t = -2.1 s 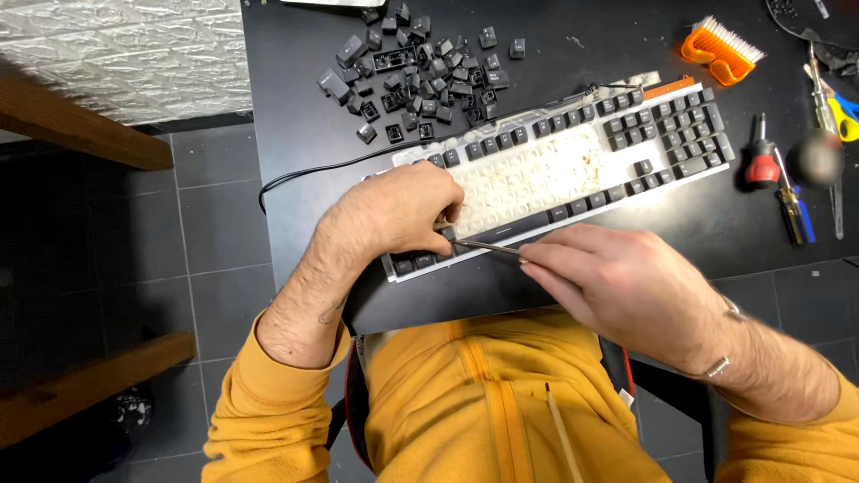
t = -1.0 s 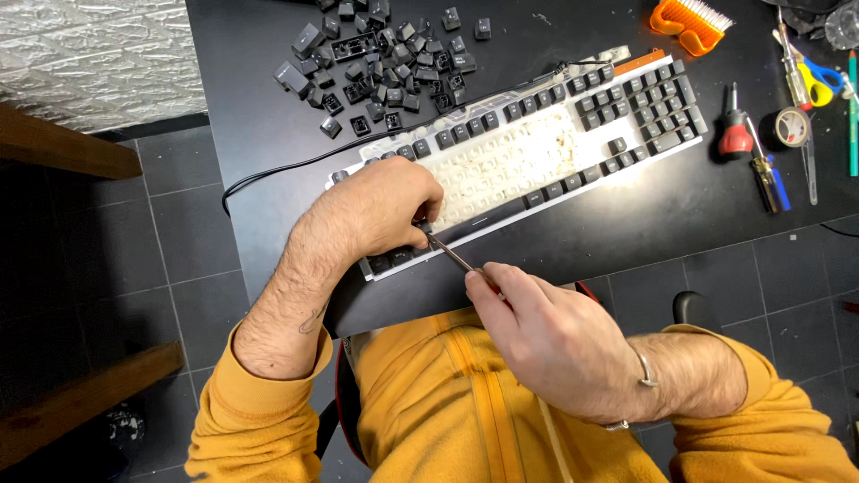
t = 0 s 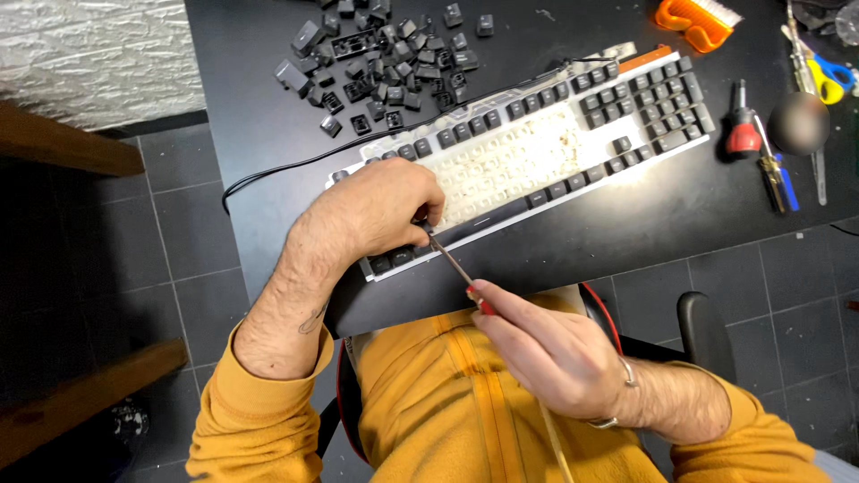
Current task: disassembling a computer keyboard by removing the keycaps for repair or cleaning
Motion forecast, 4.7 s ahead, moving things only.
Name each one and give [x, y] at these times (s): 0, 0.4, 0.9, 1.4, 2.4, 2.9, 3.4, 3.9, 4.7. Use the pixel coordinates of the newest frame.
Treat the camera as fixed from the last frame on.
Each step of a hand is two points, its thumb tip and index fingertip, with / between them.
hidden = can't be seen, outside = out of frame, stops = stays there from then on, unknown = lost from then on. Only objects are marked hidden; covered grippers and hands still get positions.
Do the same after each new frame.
red-handled flat screwdriver: [472, 288] [472, 275] [488, 276] [451, 235] [498, 294] [521, 279] [559, 221] stops
black keycap: [424, 225] [424, 225] [424, 225] [424, 225] [426, 226] [423, 190] [376, 96] [385, 99] hidden
left hand: [420, 241]/[427, 227] [420, 244]/[426, 230] [423, 244]/[428, 229] [423, 245]/[426, 232] [425, 242]/[429, 225] [424, 203]/[435, 188] [374, 103]/[388, 78] [395, 103]/[402, 95] [388, 191]/[371, 165]
right hand: [493, 321]/[488, 308] [477, 301]/[483, 282] [497, 298]/[515, 295] [466, 243]/[474, 235] [504, 317]/[527, 327] [532, 293]/[536, 293] [568, 235]/[576, 229] [568, 237]/[573, 233] [567, 237]/[574, 238]

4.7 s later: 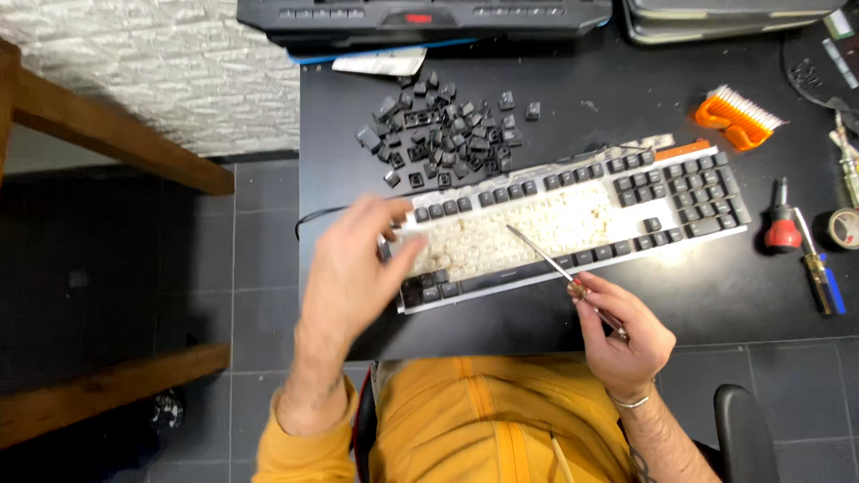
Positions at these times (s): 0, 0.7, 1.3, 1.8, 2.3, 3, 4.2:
red-handled flat screwdriver: [573, 284] [509, 300] [469, 273] [478, 329] [489, 339] [571, 274] [566, 282]
black keycap: [440, 275] [440, 275] [440, 275] [440, 275] [439, 274] [411, 263] hidden
left hand: [423, 233]/[413, 210] [444, 290]/[428, 264] [444, 289]/[431, 270] [434, 286]/[435, 266] [434, 280]/[436, 266] [410, 268]/[410, 252] [413, 256]/[413, 231]
right hand: [580, 296]/[586, 298] [530, 315]/[543, 275] [468, 289]/[468, 271] [489, 352]/[488, 346] [499, 364]/[494, 358] [578, 286]/[574, 289] [570, 292]/[571, 292]

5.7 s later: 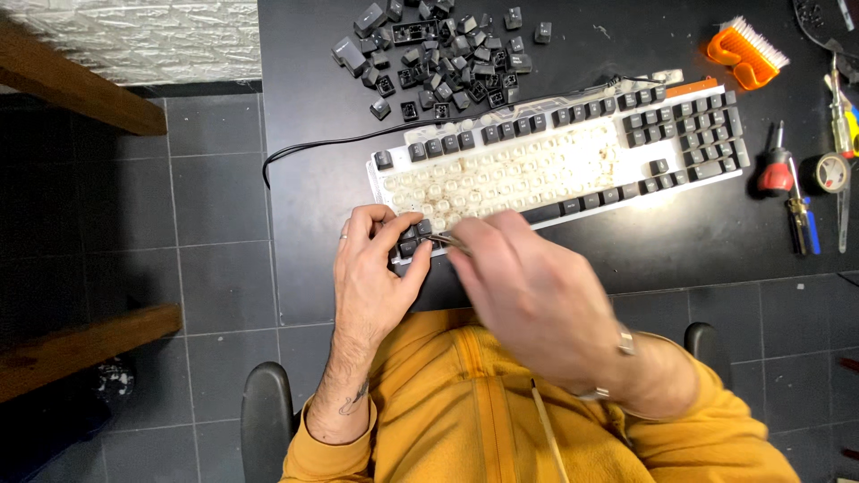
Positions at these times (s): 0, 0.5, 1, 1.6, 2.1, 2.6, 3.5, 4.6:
red-handled flat screwdriver: [451, 241] [444, 251] [449, 277] [454, 287] [482, 296] [548, 252] [593, 228] [583, 235]
black keycap: [424, 227] [424, 227] [424, 227] [424, 227] [421, 227] [414, 212] hidden hidden
left hand: [424, 244]/[419, 217] [424, 246]/[421, 220] [424, 247]/[419, 220] [422, 248]/[416, 221] [421, 241]/[419, 217] [413, 220]/[413, 199] [546, 160]/[566, 135] [472, 324]/[478, 296]
right hand: [461, 253]/[457, 242] [458, 265]/[444, 265] [459, 294]/[455, 297] [461, 310]/[462, 312] [487, 322]/[508, 332] [555, 268]/[557, 266] [610, 249]/[606, 244] [596, 242]/[603, 243]

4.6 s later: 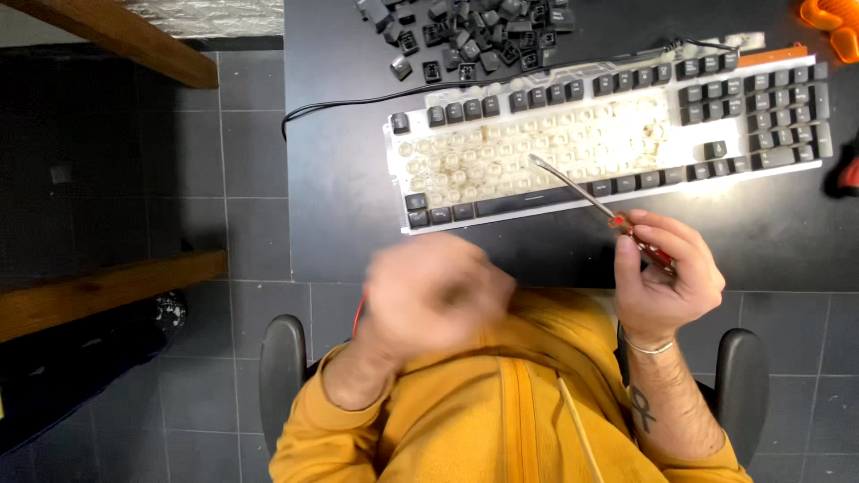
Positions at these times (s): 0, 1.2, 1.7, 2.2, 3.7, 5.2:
red-handled flat screwdriver: [617, 220] [440, 219] [424, 249] [439, 262] [465, 278] [667, 199]
black keycap: [416, 201] [416, 201] [416, 201] [416, 201] [410, 198] [447, 55]
left hand: [480, 304]/[490, 275] [410, 215]/[407, 193] [410, 216]/[407, 191] [401, 208]/[407, 191] [405, 206]/[406, 192] [475, 68]/[480, 45]
right hand: [632, 229]/[639, 231] [446, 231]/[452, 202] [438, 281]/[434, 269] [460, 297]/[454, 293] [470, 298]/[471, 277] [666, 220]/[678, 201]

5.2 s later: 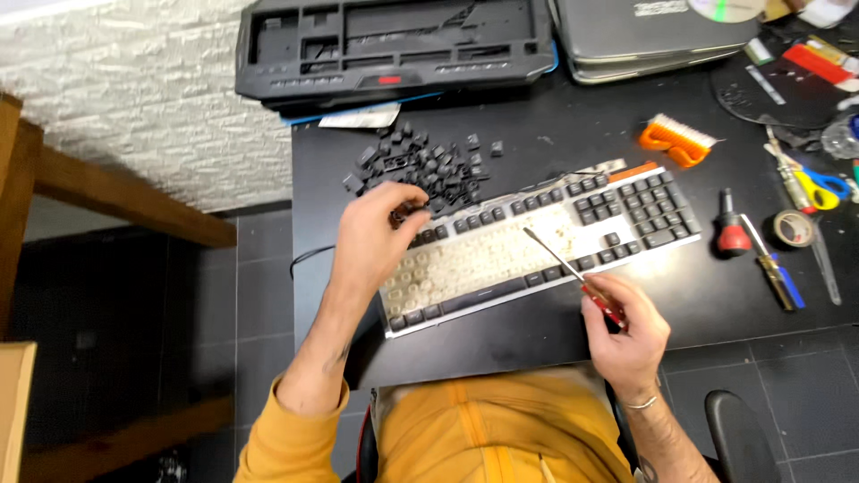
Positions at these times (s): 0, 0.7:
left hand: [426, 215]/[427, 201] [446, 215]/[456, 213]

